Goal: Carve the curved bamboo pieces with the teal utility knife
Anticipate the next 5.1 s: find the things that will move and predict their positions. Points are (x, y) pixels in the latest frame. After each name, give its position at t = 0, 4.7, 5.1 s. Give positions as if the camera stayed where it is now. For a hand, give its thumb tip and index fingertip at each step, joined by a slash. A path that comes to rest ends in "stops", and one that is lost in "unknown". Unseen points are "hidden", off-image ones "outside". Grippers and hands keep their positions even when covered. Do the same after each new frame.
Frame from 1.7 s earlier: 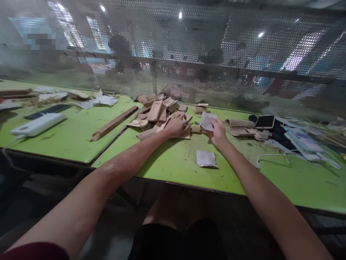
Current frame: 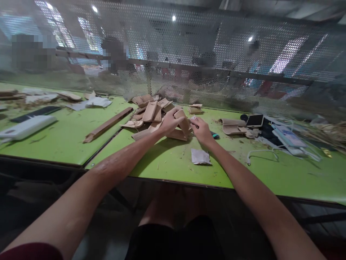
left hand: (184, 118)/(182, 116) (186, 127)/(181, 132) (186, 126)/(180, 131)

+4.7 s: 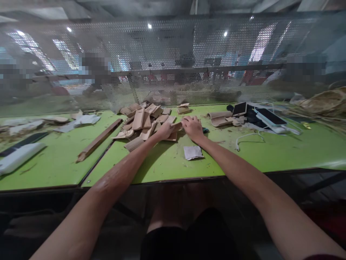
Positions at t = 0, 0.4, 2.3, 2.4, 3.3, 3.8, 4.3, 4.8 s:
right hand: (182, 122)/(181, 120) (184, 122)/(182, 120) (177, 124)/(173, 122) (178, 124)/(174, 122) (177, 124)/(174, 123) (176, 126)/(173, 125) (174, 127)/(170, 124) (178, 126)/(174, 122)

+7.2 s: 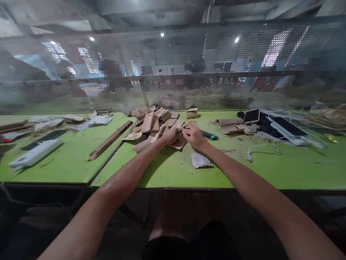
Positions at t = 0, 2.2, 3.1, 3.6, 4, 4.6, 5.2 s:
curved bamboo piece: (180, 129) (182, 132) (184, 133) (183, 132) (183, 131) (184, 132) (187, 132)
right hand: (184, 131)/(180, 130) (189, 128)/(186, 130) (191, 128)/(189, 129) (189, 128)/(187, 129) (188, 128)/(186, 127) (190, 128)/(187, 128) (195, 127)/(193, 130)

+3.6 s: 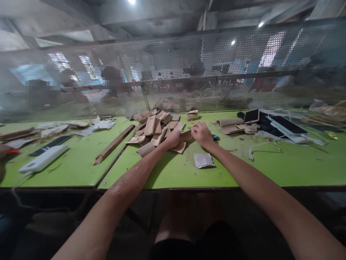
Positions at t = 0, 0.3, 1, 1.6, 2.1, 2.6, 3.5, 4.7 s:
grey sandpaper sheet: hidden hidden hidden hidden hidden hidden (197, 127) (191, 120)
right hand: (190, 130)/(188, 131) (189, 130)/(186, 130) (191, 130)/(188, 131) (195, 128)/(193, 132) (194, 129)/(191, 130) (193, 130)/(190, 130) (194, 128)/(191, 127) (189, 124)/(184, 120)

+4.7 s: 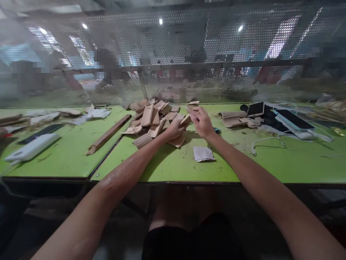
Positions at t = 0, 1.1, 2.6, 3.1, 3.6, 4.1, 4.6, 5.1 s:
right hand: (191, 115)/(185, 110) (187, 116)/(183, 117) (190, 116)/(184, 116) (191, 116)/(188, 118) (192, 116)/(189, 119) (190, 117)/(184, 117) (192, 115)/(187, 117) (194, 113)/(193, 119)

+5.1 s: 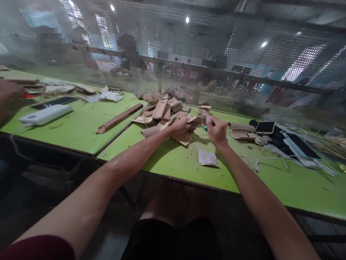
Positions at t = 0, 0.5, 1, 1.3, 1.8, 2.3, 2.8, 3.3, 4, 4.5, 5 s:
grey sandpaper sheet: (204, 116) (203, 119) (204, 118) (203, 120) (201, 120) (207, 119) (201, 120) (206, 119) (207, 120) (207, 122) (203, 125)
right hand: (207, 117)/(204, 123) (207, 119)/(207, 127) (207, 118)/(207, 127) (204, 119)/(205, 127) (206, 118)/(207, 126) (209, 116)/(209, 125) (206, 118)/(208, 127) (210, 115)/(211, 126) unknown

